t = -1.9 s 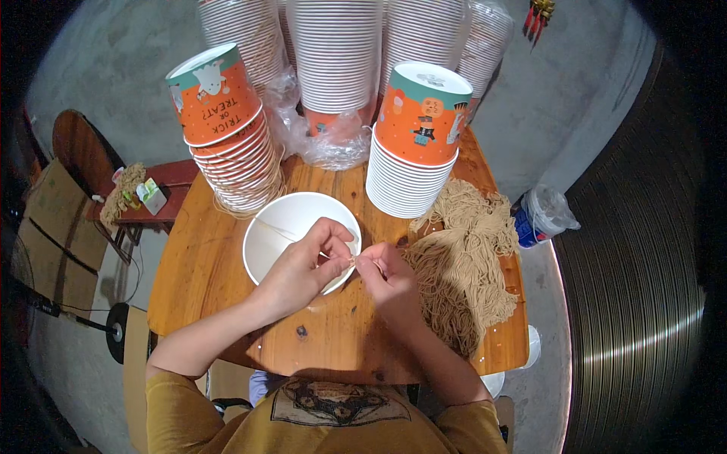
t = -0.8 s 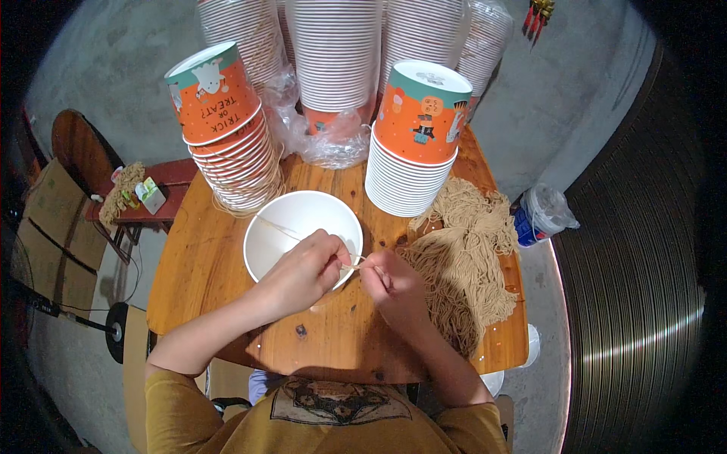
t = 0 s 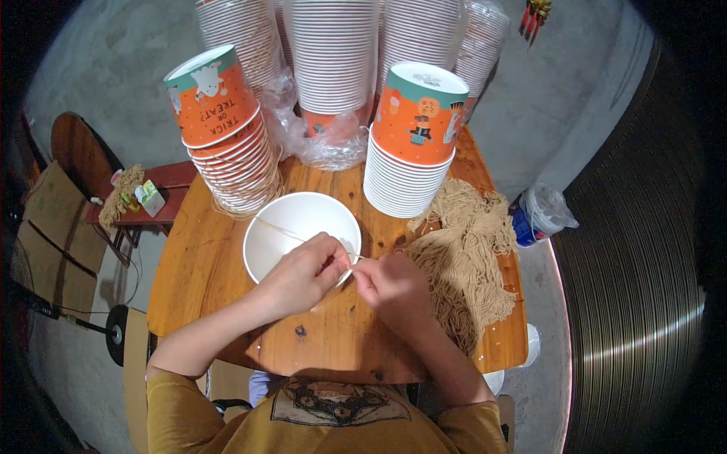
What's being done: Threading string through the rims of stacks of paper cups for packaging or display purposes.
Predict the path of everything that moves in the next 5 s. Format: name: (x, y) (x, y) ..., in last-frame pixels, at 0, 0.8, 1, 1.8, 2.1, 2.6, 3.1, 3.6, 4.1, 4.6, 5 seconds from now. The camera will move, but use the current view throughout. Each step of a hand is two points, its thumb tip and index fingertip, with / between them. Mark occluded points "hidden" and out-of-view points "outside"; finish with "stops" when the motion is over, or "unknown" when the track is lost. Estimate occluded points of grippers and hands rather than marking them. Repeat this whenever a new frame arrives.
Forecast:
orange Halloween paper bucket: (301, 237) (310, 238) (313, 236) (306, 238) (303, 249) (287, 281) (152, 85) (212, 97) stops
orange Halloween paper bucket: (418, 112) (418, 112) (418, 112) (418, 112) (418, 112) (418, 112) (418, 112) (418, 112) (416, 114) (445, 44) (360, 209)
piece of tan twine: (348, 263) (337, 254) (323, 217) (312, 224) (311, 233) (300, 233) hidden hidden hidden hidden hidden
left hand: (343, 265)/(340, 263) (307, 293)/(309, 285) (298, 287)/(302, 277) (319, 292)/(325, 288) (322, 310)/(319, 299) (253, 288)/(252, 277) outside outside (313, 321)/(319, 307) (320, 286)/(325, 271) (293, 249)/(298, 222)
right hand: (361, 273)/(364, 266) (351, 253)/(350, 246) (328, 251)/(329, 249) (328, 245)/(328, 244) (320, 248)/(326, 248) (324, 279)/(319, 261) (210, 82)/(219, 90) (264, 131)/(267, 139) (412, 98)/(423, 77) (476, 53)/(491, 28) (403, 252)/(423, 216)

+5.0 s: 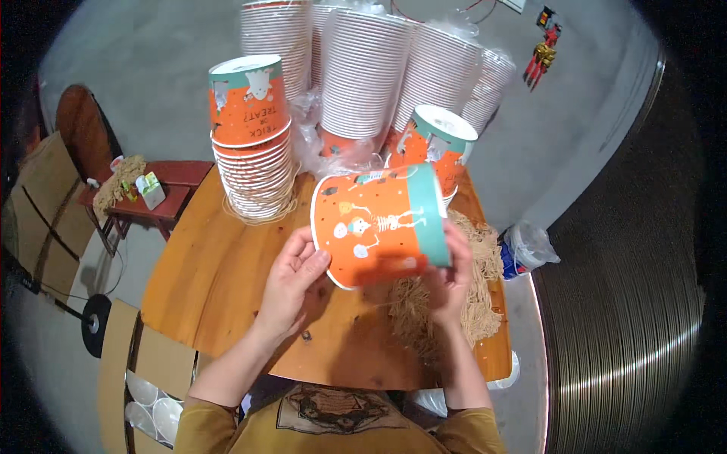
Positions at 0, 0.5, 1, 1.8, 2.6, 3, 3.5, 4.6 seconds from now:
orange Halloween paper bucket: (379, 226) (305, 233) (311, 240) (310, 238) (310, 237) (308, 242) (307, 243) (302, 249)
piece of tan twine: hidden hidden hidden (345, 312) (353, 291) (356, 281) (357, 282) (357, 293)
left hand: (325, 253)/(329, 230) (283, 263)/(290, 251) (300, 292)/(312, 275) (342, 317)/(339, 316) (320, 288)/(322, 270) (315, 275)/(329, 260) (315, 276)/(332, 257) (333, 279)/(338, 274)
right hand: (417, 264)/(436, 235) (420, 260)/(418, 252) (411, 265)/(410, 261) (373, 305)/(373, 286) (348, 293)/(355, 289) (347, 278)/(354, 274) (345, 273)/(349, 275) (350, 282)/(355, 283)

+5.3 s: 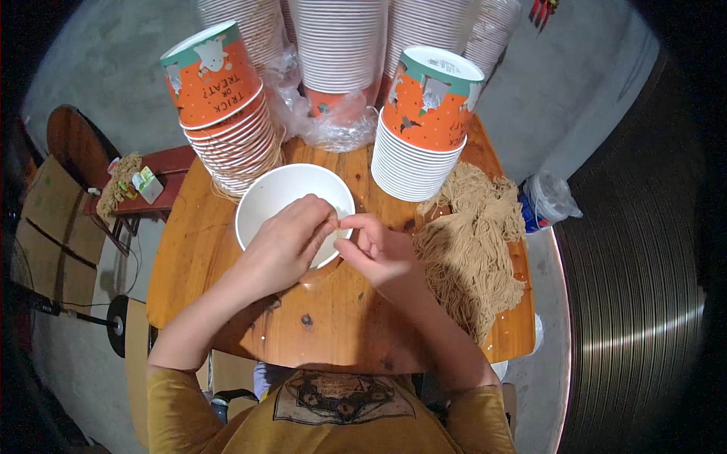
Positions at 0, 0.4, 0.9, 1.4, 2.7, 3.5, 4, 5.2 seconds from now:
orange Halloween paper bucket: (294, 216) (297, 219) (310, 220) (295, 237) (297, 238) (303, 231) (311, 231) (324, 222)
piece of tan twine: (342, 230) (345, 221) (347, 228) (346, 241) (355, 252) (362, 253) stops
left hand: (328, 231)/(325, 223) (339, 245)/(343, 227) (354, 238)/(359, 236) (350, 265)/(354, 270) (342, 259)/(346, 250) (356, 256)/(359, 257) (361, 252)/(365, 249) (356, 259)/(362, 247)
right hand: (344, 243)/(352, 235) (341, 235)/(345, 233) (361, 224)/(350, 225) (354, 216)/(340, 216) (374, 250)/(367, 237) (371, 264)/(374, 257) (349, 273)/(356, 268) (368, 256)/(377, 252)

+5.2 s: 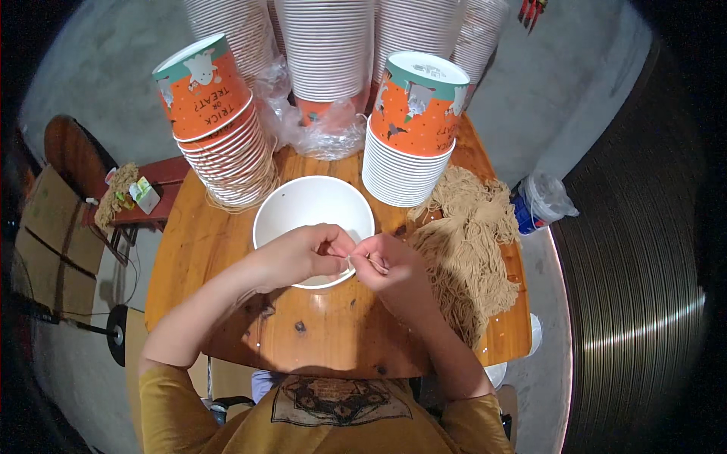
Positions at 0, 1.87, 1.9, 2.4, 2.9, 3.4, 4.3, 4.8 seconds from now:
orange Halloween paper bucket: (314, 229) (324, 217) (324, 217) (324, 217) (331, 214) (334, 213) (349, 210) (346, 209)
left hand: (344, 265)/(350, 253) (344, 249)/(338, 239) (344, 249)/(338, 238) (344, 250)/(333, 236) (343, 252)/(337, 231) (344, 251)/(335, 231) (348, 251)/(346, 228) (340, 250)/(345, 238)

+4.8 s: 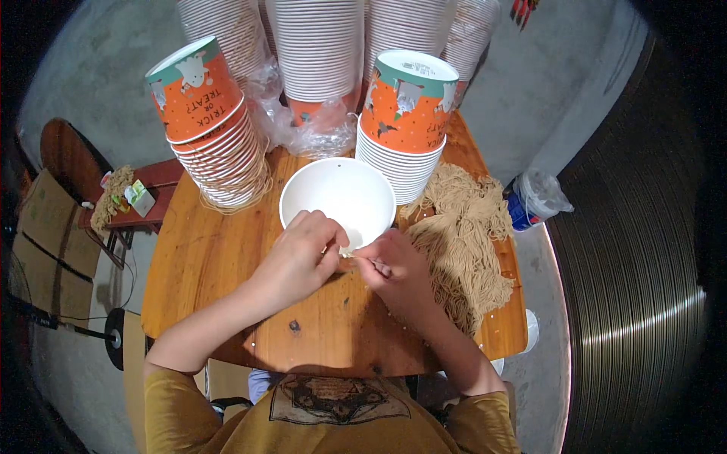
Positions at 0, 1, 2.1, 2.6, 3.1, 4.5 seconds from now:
orange Halloween paper bucket: (337, 208) (338, 207) (339, 209) (332, 223) (324, 241) (313, 233)
piece of tan twine: (350, 255) (351, 254) (346, 257) (340, 242) (305, 240) (313, 222)
left hand: (332, 248)/(337, 236) (335, 252)/(330, 244) (336, 243)/(332, 240) (300, 271)/(310, 262) (292, 261)/(284, 255) (263, 275)/(265, 267)
right hand: (362, 262)/(365, 255) (345, 260)/(352, 243) (355, 267)/(362, 263) (353, 234)/(355, 229) (309, 237)/(314, 234) (325, 211)/(329, 214)

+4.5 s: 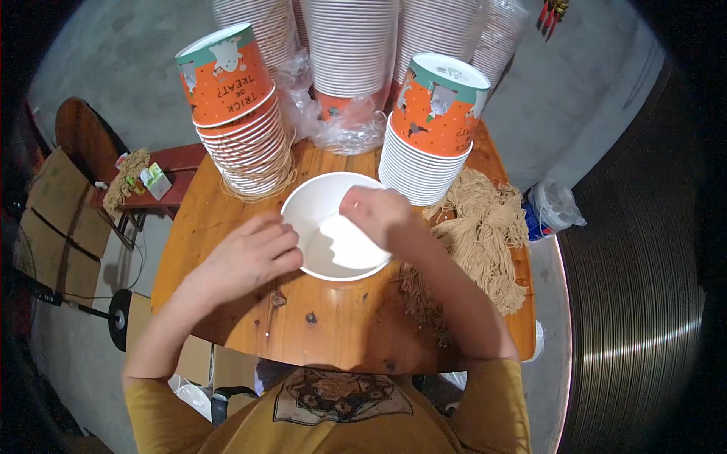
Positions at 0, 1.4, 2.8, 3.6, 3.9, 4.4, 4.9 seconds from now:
orange Halloween paper bucket: (337, 227) (300, 205) (307, 215) (310, 216) (302, 218) (320, 216) (322, 218)
piece of tan twine: (337, 216) (313, 185) (312, 190) (318, 193) (302, 203) (320, 201) (327, 199)
left hand: (284, 265)/(288, 257) (327, 287)/(322, 277) (310, 240)/(318, 214) (317, 244)/(327, 223) (339, 249)/(345, 246) (351, 246)/(351, 238) (362, 250)/(362, 233)
right hand: (351, 206)/(353, 209) (353, 266)/(349, 245) (336, 243)/(346, 238) (342, 241)/(350, 240) (350, 250)/(359, 251) (374, 245)/(374, 232) (362, 241)/(359, 239)

